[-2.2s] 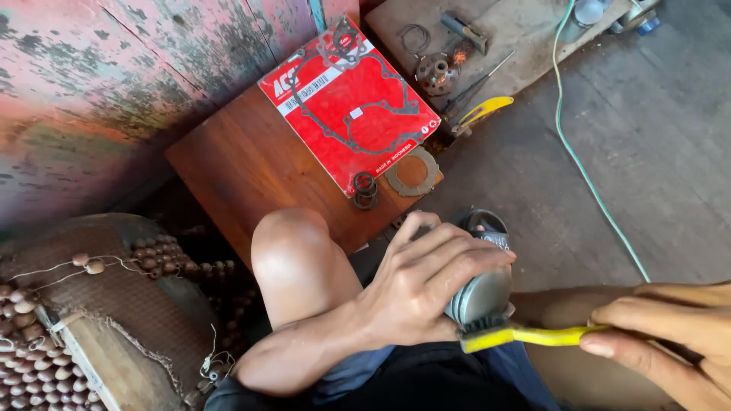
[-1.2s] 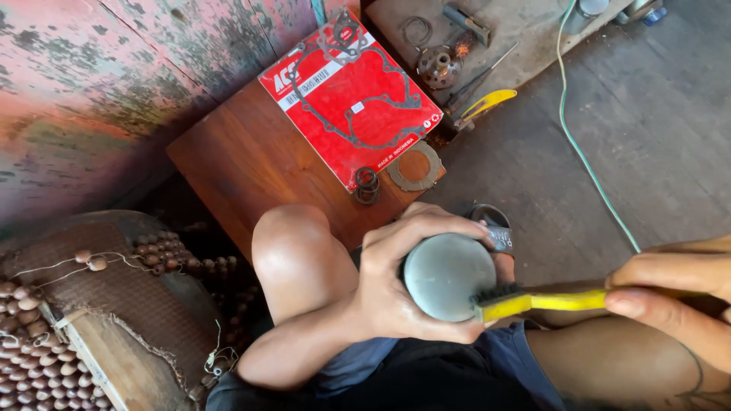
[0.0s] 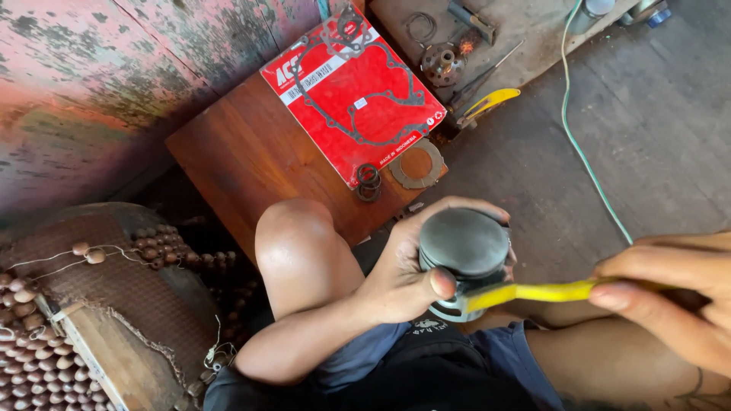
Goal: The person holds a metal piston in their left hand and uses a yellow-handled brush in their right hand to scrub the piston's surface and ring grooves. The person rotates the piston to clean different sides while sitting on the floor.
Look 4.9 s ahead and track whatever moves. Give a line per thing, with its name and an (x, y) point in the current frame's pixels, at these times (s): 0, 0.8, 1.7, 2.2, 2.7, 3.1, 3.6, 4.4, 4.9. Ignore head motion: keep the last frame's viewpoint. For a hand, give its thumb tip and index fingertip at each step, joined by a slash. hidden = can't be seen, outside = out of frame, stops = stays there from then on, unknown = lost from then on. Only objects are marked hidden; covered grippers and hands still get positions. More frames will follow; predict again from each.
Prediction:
silver metal piston: (463, 260) (460, 259) (457, 255) (448, 258) (459, 262) (479, 289) (488, 299) (510, 302) (506, 296)
yellow-handled scrubbing brush: (560, 292) (595, 266) (577, 259) (614, 249) (616, 256) (560, 331) (554, 333) (538, 331) (556, 321)
left hand: (447, 290)/(504, 219) (438, 272)/(500, 219) (431, 247)/(498, 211) (422, 226)/(479, 199) (508, 317)/(505, 239) (503, 342)/(512, 251) (522, 344)/(522, 262) (550, 352)/(535, 264) (546, 330)/(538, 260)
right hand: (595, 293)/(590, 287) (637, 269)/(628, 255) (614, 259)/(610, 267) (667, 243)/(651, 246) (669, 252)/(647, 260) (595, 332)/(589, 320) (580, 331)/(576, 327) (574, 334)/(624, 341) (590, 330)/(623, 331)

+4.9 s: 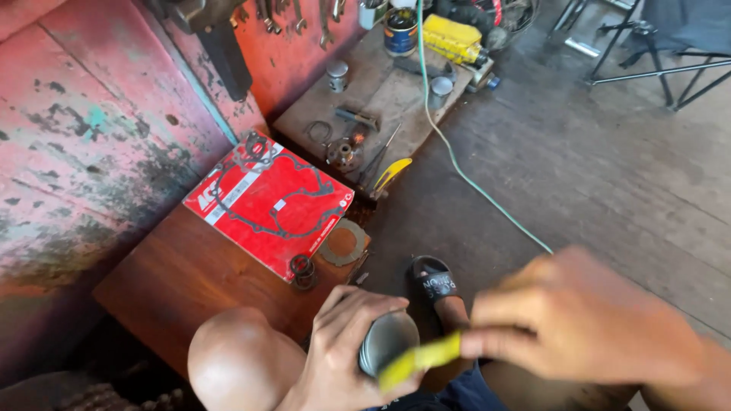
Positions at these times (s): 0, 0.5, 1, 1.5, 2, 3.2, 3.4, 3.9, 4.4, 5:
silver metal piston: (388, 344) (390, 348) (395, 350) (420, 356) (502, 332) (438, 274) (435, 284) (438, 278) (444, 290) (401, 282)
yellow-handled scrubbing brush: (441, 351) (437, 331) (442, 340) (456, 338) (554, 304) (513, 263) (513, 265) (516, 282) (519, 270) (484, 283)
left hand: (425, 362)/(403, 306) (431, 359)/(406, 309) (442, 360)/(414, 312) (474, 368)/(430, 316) (546, 343)/(528, 282) (480, 280)/(448, 235) (479, 290)/(444, 246) (482, 284)/(446, 240) (487, 293)/(454, 251) (450, 287)/(406, 245)
right hand: (462, 348)/(490, 340) (460, 331)/(463, 314) (462, 339)/(492, 329) (480, 336)/(521, 331) (598, 309)/(614, 326) (538, 265)/(576, 292) (539, 269)/(576, 291) (540, 283)/(561, 298) (546, 274)/(597, 294) (504, 283)/(543, 299)

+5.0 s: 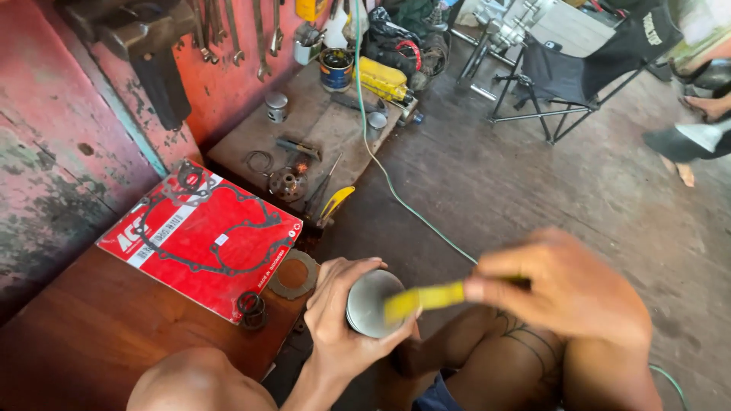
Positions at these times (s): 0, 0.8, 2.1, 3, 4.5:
silver metal piston: (375, 303) (389, 301) (389, 309) (381, 310) (379, 302)
left hand: (418, 301)/(378, 266) (434, 311)/(391, 266) (424, 311)/(392, 268) (419, 317)/(385, 268) (419, 299)/(382, 263)
right hand: (463, 292)/(494, 303) (469, 306)/(497, 315) (475, 301)/(495, 310) (480, 299)/(480, 298) (480, 288)/(482, 295)

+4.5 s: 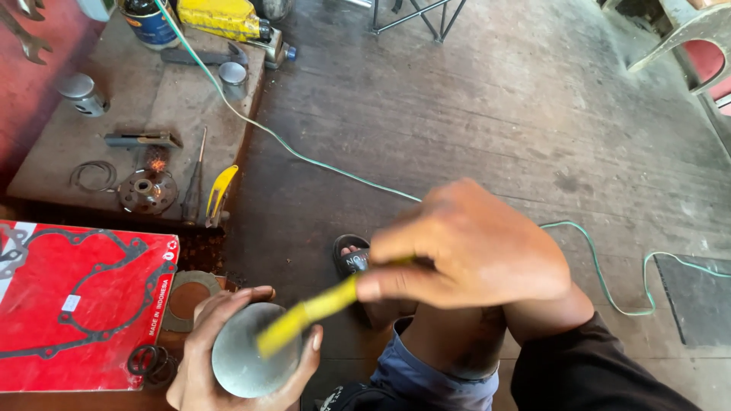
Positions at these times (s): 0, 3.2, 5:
silver metal piston: (256, 349) (270, 352) (296, 324)
yellow-handled scrubbing brush: (331, 300) (406, 245) hidden
left hand: (310, 316)/(243, 298) (329, 342)/(251, 308) (339, 301)/(282, 281)
right hand: (364, 297)/(376, 291) (430, 233)/(422, 222) unknown

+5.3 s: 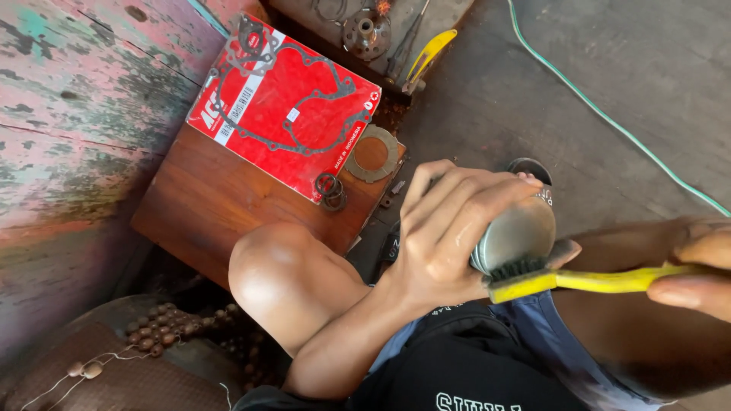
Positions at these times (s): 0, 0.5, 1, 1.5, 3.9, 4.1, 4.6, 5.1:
silver metal piston: (514, 236) (514, 236) (487, 225) (452, 208) (458, 211) (450, 210) stops
yellow-handled scrubbing brush: (605, 282) (610, 248) (615, 219) (570, 268) (564, 249) (563, 240) (564, 242) (569, 229)
left hand: (568, 246)/(529, 187) (577, 242)/(533, 186) (557, 309)/(503, 169) (372, 186)/(481, 142) (413, 176)/(509, 145) (427, 193)/(502, 142) (412, 189)/(483, 161) (403, 185)/(491, 129)

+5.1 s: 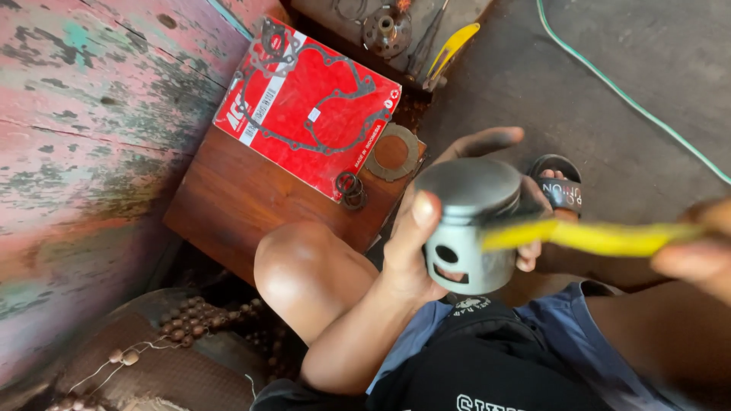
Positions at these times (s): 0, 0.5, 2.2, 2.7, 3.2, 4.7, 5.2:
silver metal piston: (471, 225) (480, 217) (477, 209) (472, 216) (468, 215) (477, 208) (473, 223)
yellow-handled scrubbing brush: (600, 239) (586, 272) (605, 223) (595, 235) (593, 254) (608, 233) (608, 245)
left hand: (426, 198)/(517, 140) (424, 180)/(530, 153) (426, 177)/(508, 138) (441, 212)/(512, 151) (408, 174)/(522, 157) (449, 194)/(494, 167) (442, 205)/(512, 167)
right hand: (640, 268)/(649, 265) (622, 299)/(601, 285) (638, 254)/(645, 262) (627, 261)/(631, 273) (612, 293)/(622, 304) (632, 268)/(623, 257) (644, 272)/(645, 270)

